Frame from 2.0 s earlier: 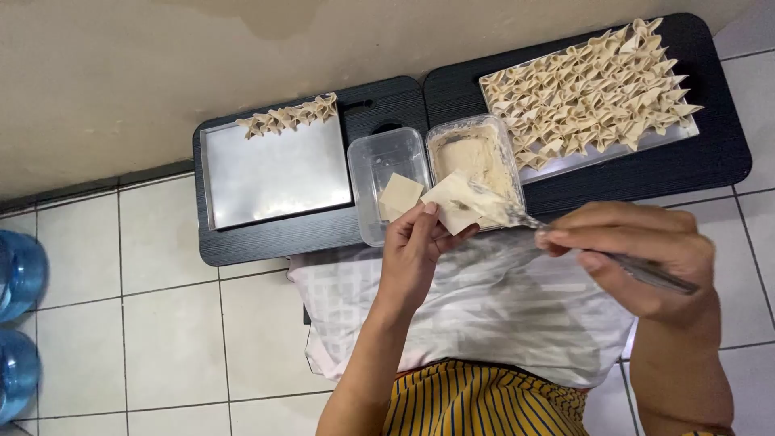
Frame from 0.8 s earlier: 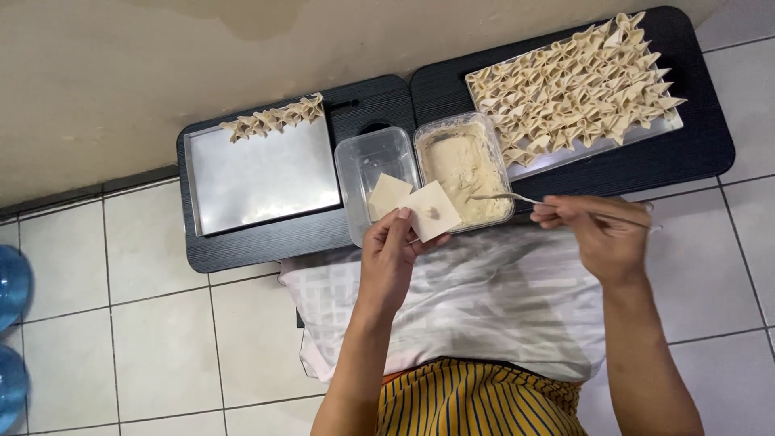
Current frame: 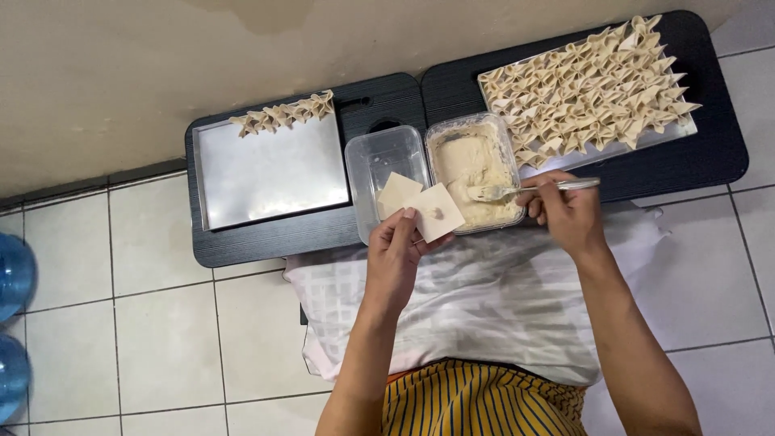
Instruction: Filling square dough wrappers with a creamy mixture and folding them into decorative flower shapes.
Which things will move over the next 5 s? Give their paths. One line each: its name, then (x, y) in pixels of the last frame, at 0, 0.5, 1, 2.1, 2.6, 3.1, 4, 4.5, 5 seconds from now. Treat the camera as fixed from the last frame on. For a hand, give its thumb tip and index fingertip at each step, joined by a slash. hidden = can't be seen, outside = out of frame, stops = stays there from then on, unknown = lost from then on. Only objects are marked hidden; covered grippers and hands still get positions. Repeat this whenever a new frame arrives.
metal fork: (535, 189) (552, 181) (567, 183) (536, 245) (535, 246) (534, 235) (534, 243) (531, 251) (532, 243)
square dough wrapper: (435, 212) (436, 208) (433, 206) (432, 201) stops
left hand: (409, 214)/(429, 206) (412, 208)/(431, 202) (408, 206)/(432, 211) (406, 211)/(427, 234) (419, 216)/(442, 212) (419, 212)/(438, 238) (412, 217)/(432, 227) (422, 225)/(434, 204) (415, 214)/(426, 246)
right hand: (542, 181)/(524, 187) (577, 173)/(555, 178) (592, 176)/(572, 178) (551, 264)/(541, 249) (549, 266)/(538, 254) (551, 258)/(533, 242) (559, 279)/(538, 255) (540, 276)/(535, 254) (558, 268)/(540, 250)

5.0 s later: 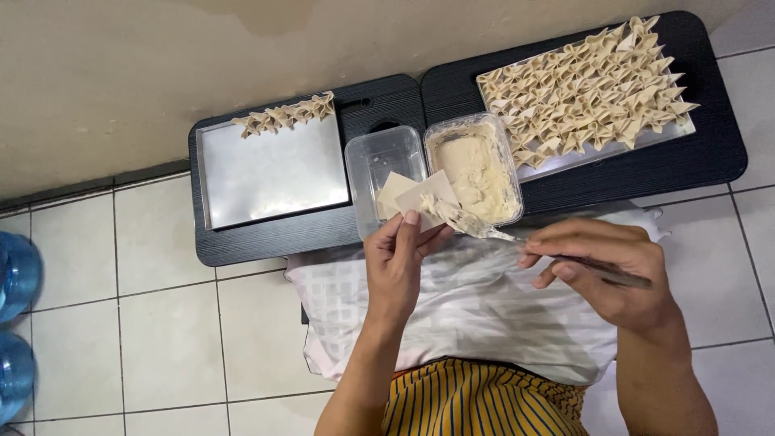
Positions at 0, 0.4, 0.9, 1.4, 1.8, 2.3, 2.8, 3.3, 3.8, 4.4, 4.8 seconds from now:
left hand: (411, 215)/(423, 246) (404, 217)/(423, 241) (410, 220)/(432, 205) (407, 222)/(430, 206) (411, 222)/(428, 209) (410, 223)/(429, 206) (410, 222)/(438, 225) (405, 224)/(422, 246) (417, 228)/(440, 219) (411, 225)/(439, 213) (414, 223)/(430, 243)
right hand: (554, 268)/(536, 250) (545, 268)/(533, 244) (550, 259)/(534, 241) (545, 279)/(531, 260) (541, 271)/(528, 249) (543, 270)/(529, 250) (541, 267)/(529, 241) (550, 292)/(530, 267) (551, 273)/(537, 252) (550, 279)/(536, 257) (549, 280)/(531, 257)

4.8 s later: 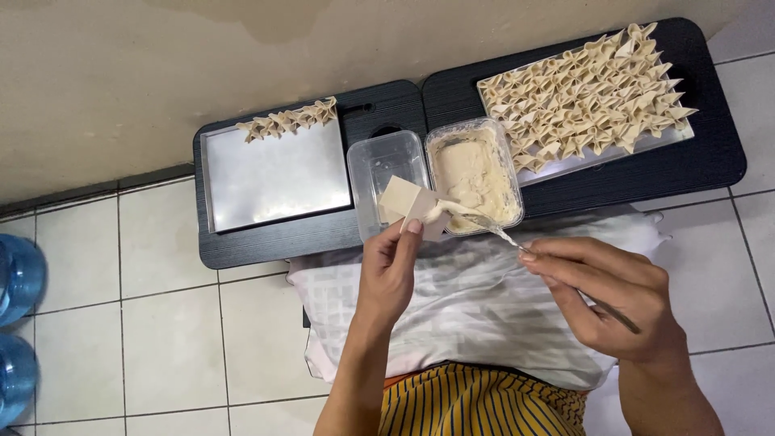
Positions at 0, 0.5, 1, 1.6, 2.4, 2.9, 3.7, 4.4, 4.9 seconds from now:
metal fork: (528, 253) (526, 252) (531, 255) (539, 250) (534, 245) (529, 233) (505, 238) (508, 238) (496, 239)
square dough wrapper: (427, 214) (424, 209) (434, 208) (426, 201) (421, 200) stops
left hand: (415, 225)/(430, 245) (407, 218)/(434, 227) (419, 225)/(446, 235) (407, 218)/(433, 227) (405, 211)/(423, 232) (401, 214)/(431, 211) (408, 211)/(437, 214) (401, 211)/(431, 210) (401, 211)/(430, 210)
right hand: (548, 282)/(531, 259) (541, 285)/(531, 265) (552, 280)/(536, 255) (556, 271)/(546, 252) (547, 262)/(534, 241) (540, 254)/(532, 234) (514, 263)/(503, 246) (528, 259)/(515, 245) (508, 258)/(495, 242)

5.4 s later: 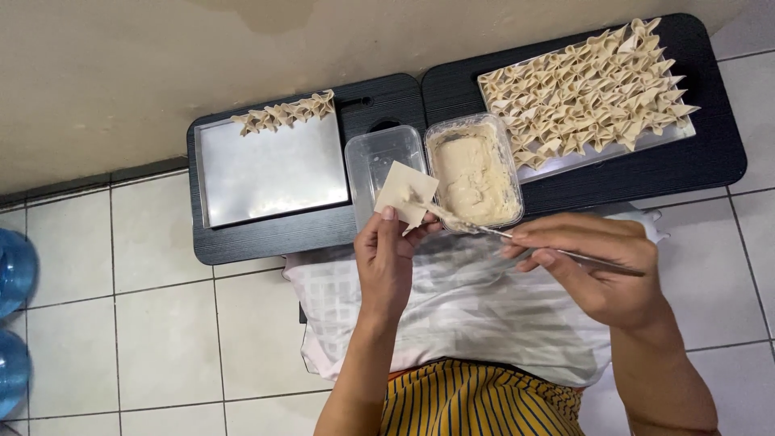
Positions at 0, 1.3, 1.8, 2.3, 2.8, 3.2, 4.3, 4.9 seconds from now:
metal fork: (524, 241) (550, 239) (502, 239) (511, 247) (524, 230) hidden (533, 203) (521, 207)
square dough wrapper: (407, 194) (417, 193) (420, 195) (408, 194) (412, 202) (428, 203) (436, 210) (437, 210)
left hand: (388, 210)/(417, 214) (400, 210)/(428, 202) (405, 211)/(434, 208) (386, 214)/(417, 212) (388, 222)/(419, 214) (407, 220)/(438, 210) (406, 219)/(433, 214) (413, 211)/(437, 208)
right hand: (536, 257)/(520, 238) (571, 246)/(564, 231) (515, 260)/(503, 247) (536, 263)/(521, 251) (568, 238)/(558, 221) (595, 225)/(580, 209) (537, 197)/(530, 188) (595, 192)/(581, 179)

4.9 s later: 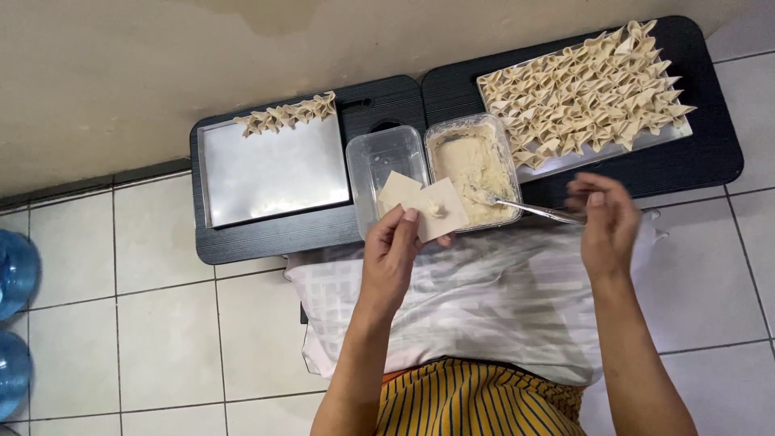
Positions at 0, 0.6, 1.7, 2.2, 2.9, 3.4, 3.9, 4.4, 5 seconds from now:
square dough wrapper: (435, 211) (467, 233) (466, 255) (467, 251) (474, 242) (480, 238) (486, 235) (484, 245) (491, 252)
left hand: (411, 212)/(435, 209) (454, 228)/(474, 252) (486, 262)/(474, 237) (484, 258)/(476, 244) (478, 252)/(477, 235) (483, 251)/(478, 213) (480, 252)/(475, 205) (479, 253)/(467, 255) (494, 268)/(486, 256)
right hand: (591, 192)/(577, 180) (492, 240)/(487, 240) (496, 252)/(497, 255) (493, 249)/(497, 249) (487, 235)/(495, 231) (493, 235)/(499, 220) (500, 230)/(512, 216) (499, 242)/(511, 221) (499, 249)/(513, 218)

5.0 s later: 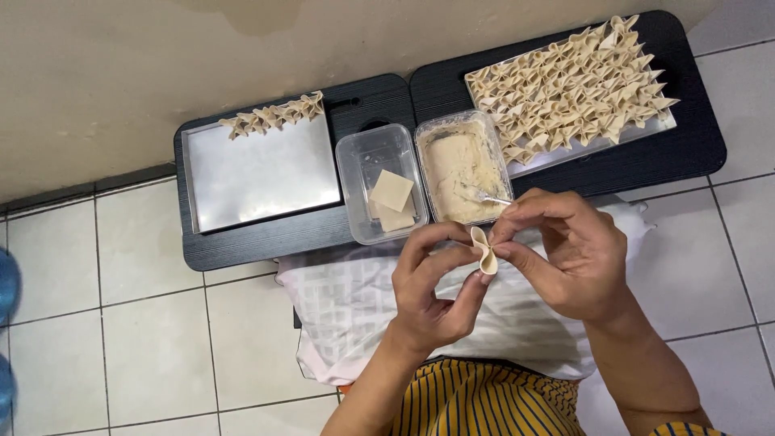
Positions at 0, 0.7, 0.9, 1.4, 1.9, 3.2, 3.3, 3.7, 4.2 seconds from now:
square dough wrapper: (484, 249) (477, 247) (482, 247) (480, 247) (463, 232) (457, 229) (457, 230) (456, 235) (457, 239)
left hand: (488, 265)/(480, 254) (481, 262)/(476, 246) (483, 262)/(483, 242) (479, 260)/(478, 246) (449, 232)/(449, 220) (444, 235)/(447, 229) (445, 236)/(447, 232) (449, 243)/(451, 239) (447, 250)/(451, 242)
right hand: (492, 246)/(506, 216) (493, 246)/(511, 205) (493, 247)/(513, 204) (488, 247)/(504, 211) (469, 269)/(505, 237) (472, 238)/(470, 234) (471, 239)/(472, 232) (468, 247)/(472, 239) (460, 247)/(472, 229)

